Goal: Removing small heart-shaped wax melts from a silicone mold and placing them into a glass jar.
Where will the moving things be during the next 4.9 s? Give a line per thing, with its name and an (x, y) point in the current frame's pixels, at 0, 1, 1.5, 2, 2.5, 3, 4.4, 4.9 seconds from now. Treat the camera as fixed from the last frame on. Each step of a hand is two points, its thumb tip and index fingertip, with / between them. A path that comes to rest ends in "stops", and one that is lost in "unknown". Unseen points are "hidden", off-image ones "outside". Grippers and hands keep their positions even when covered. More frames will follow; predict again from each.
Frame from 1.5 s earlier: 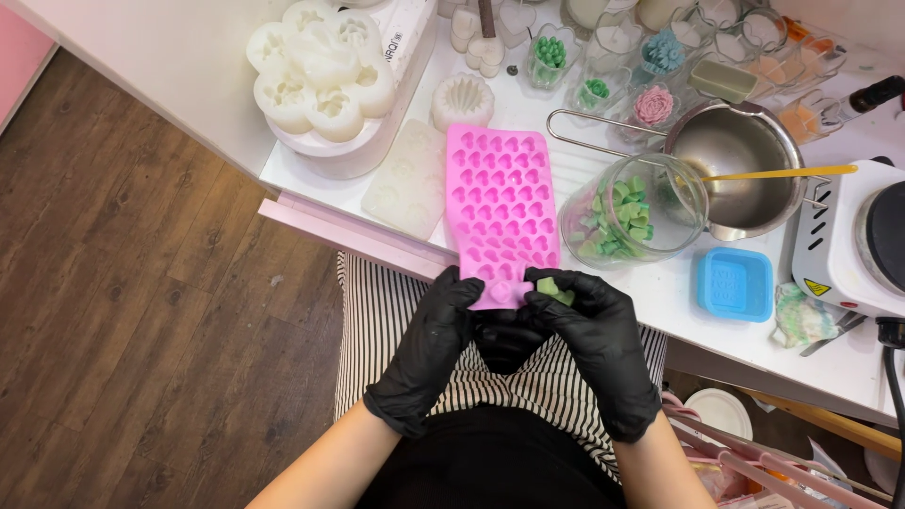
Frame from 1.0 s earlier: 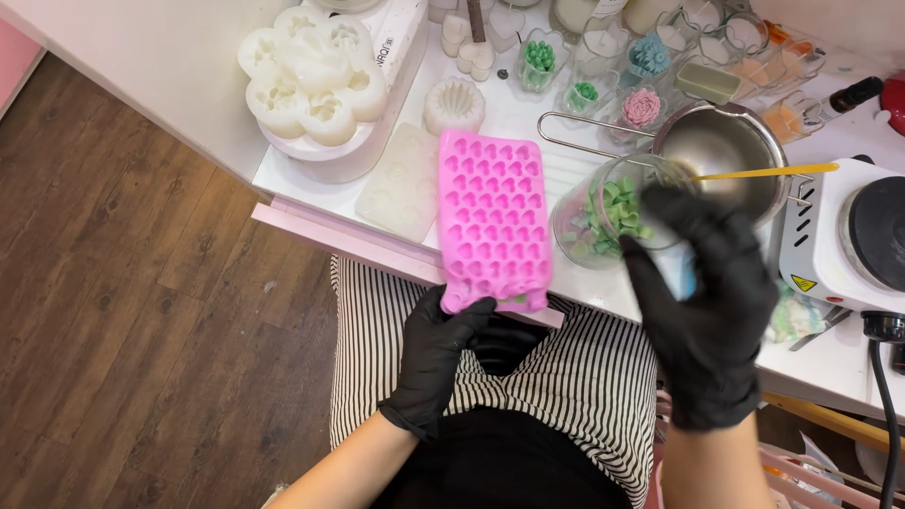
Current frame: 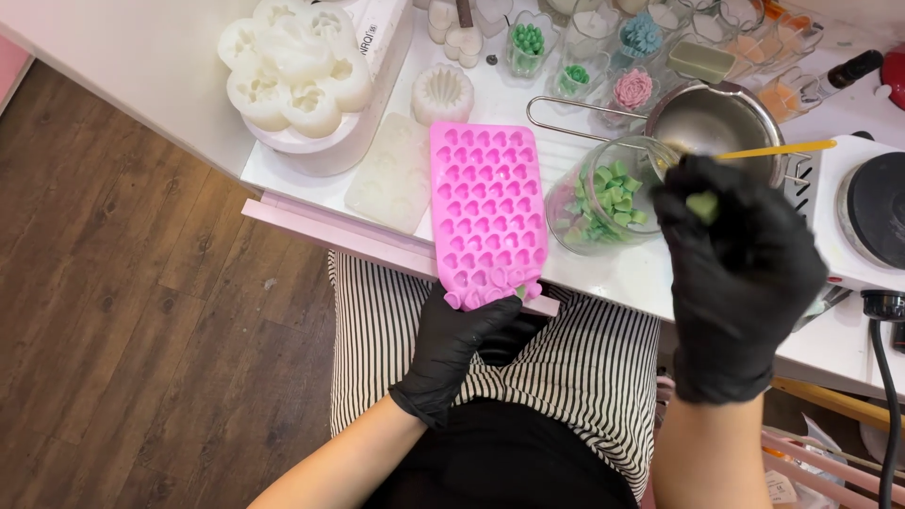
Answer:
green wax heart: (520, 293) (540, 296) (550, 298) hidden hidden hidden hidden hidden
left hand: (513, 299)/(508, 264) (514, 275)/(508, 256) (519, 295)/(513, 265) (494, 297)/(497, 282) (470, 269)/(493, 259) (478, 320)/(481, 290) (441, 241)/(449, 232) (441, 240)/(447, 229)
right hand: (667, 205)/(713, 180) (556, 303)/(575, 248) (537, 312)/(541, 272) (594, 308)/(590, 256) (530, 314)/(536, 266) (488, 314)/(484, 269) (507, 296)/(505, 268) (492, 301)/(488, 275)

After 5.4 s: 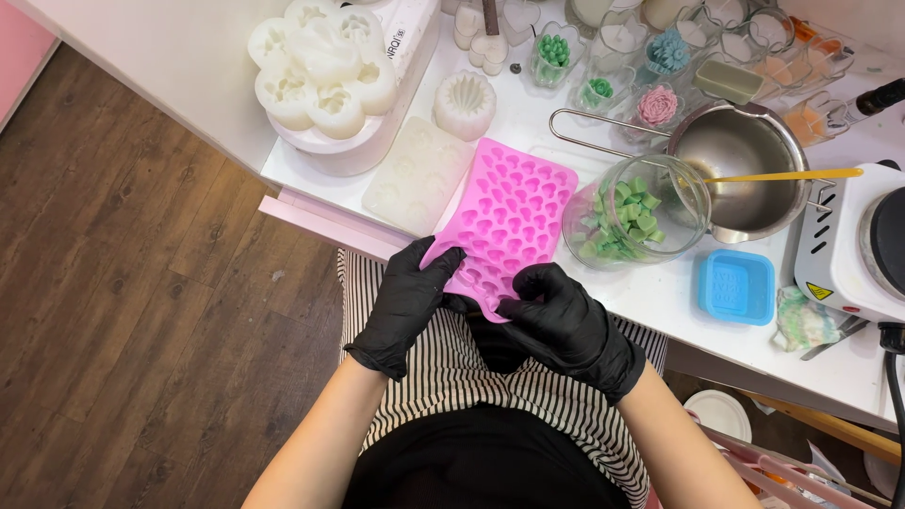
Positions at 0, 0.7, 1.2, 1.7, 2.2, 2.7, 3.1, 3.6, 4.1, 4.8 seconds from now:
pink silicone heart mold: (508, 226) (506, 229) (507, 226) (511, 218) (505, 225) (502, 226) (502, 227) (505, 225) (501, 236) (501, 257)
left hand: (457, 254)/(463, 241) (457, 256)/(464, 245) (460, 255)/(461, 243) (464, 259)/(455, 235) (460, 287)/(461, 242) (462, 308)/(468, 265) (451, 283)/(457, 251) (435, 298)/(446, 274) (439, 272)/(442, 250) (437, 302)/(446, 277)
right hand: (509, 331)/(501, 303) (513, 331)/(511, 298) (497, 336)/(490, 297) (492, 318)/(468, 287) (494, 328)/(477, 301) (492, 322)/(478, 297) (498, 327)/(476, 298) (496, 321)/(482, 295) (503, 335)/(498, 307) (505, 362)/(486, 325)

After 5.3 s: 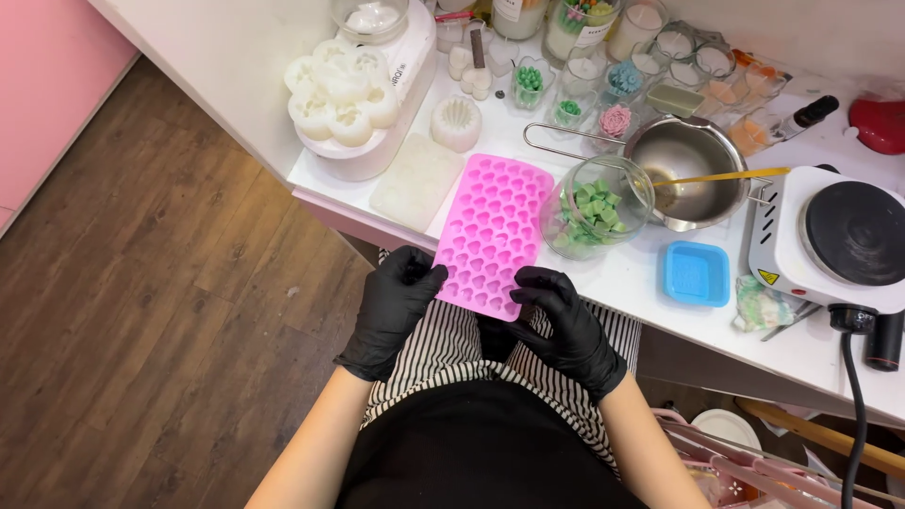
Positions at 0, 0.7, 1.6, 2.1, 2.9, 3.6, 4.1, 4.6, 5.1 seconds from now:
pink silicone heart mold: (493, 235) (497, 226) (493, 194) (494, 196) (546, 149) stops
glass jar of green wax melts: (597, 206) (598, 206) outside outside (663, 186) (656, 141) stops
left hand: (443, 270)/(434, 271) (473, 219)/(447, 223) (469, 169)/(456, 174) (448, 170)/(443, 159) (646, 278)/(641, 187) (486, 137)/(472, 94) (504, 128)/(500, 92) (511, 146)/(518, 120) (457, 135)/(455, 92)
right hand: (511, 329)/(513, 291) (581, 249)/(607, 201) outside outside (740, 269)/(753, 241) (697, 202)/(702, 173) (890, 216)/outside outside outside

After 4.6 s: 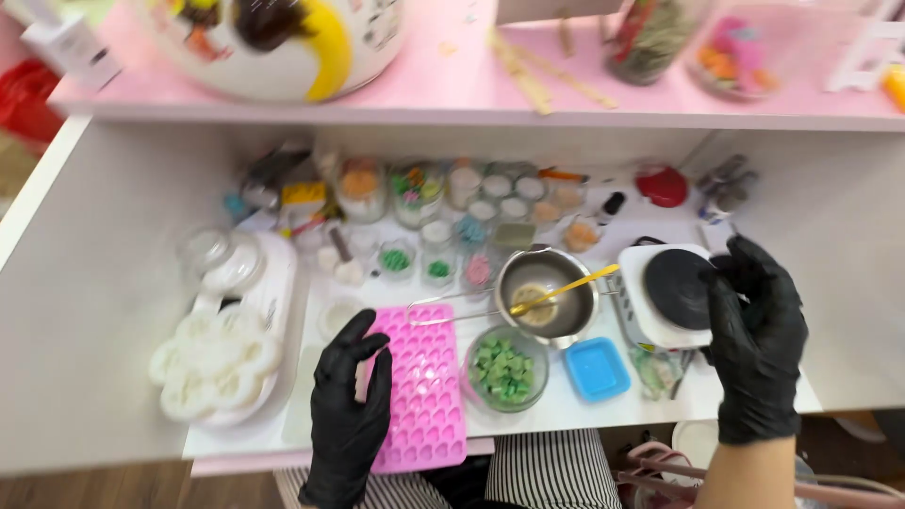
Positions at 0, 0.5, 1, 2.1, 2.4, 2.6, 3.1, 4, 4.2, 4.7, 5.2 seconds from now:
glass jar of green wax melts: (505, 368) (505, 368) (505, 368) (541, 367) (542, 363) (540, 362) (518, 406) (422, 46) (414, 37) hidden hidden
clear glass jar lid: (222, 260) (222, 260) (222, 260) (534, 344) (537, 343) (539, 345) (520, 382) outside hidden hidden hidden
left hand: (387, 358)/(382, 339) (332, 370)/(313, 344) (258, 337)/(203, 303) (555, 370)/(534, 313) (560, 376)/(539, 305) (559, 382)/(550, 307) (517, 414)/(510, 326) (335, 277)/(343, 247) (365, 300)/(366, 267) (473, 404)/(483, 387) (475, 401)/(480, 381)
right hand: (717, 289)/(740, 254) (745, 289)/(873, 251) (605, 282)/(605, 248) (536, 428)/(540, 309) (513, 380)/(545, 313) (517, 363)/(550, 316) (491, 419)/(532, 340) (418, 29)/outside (552, 100)/(573, 26) (655, 363)/(663, 338) (679, 383)/(681, 354)

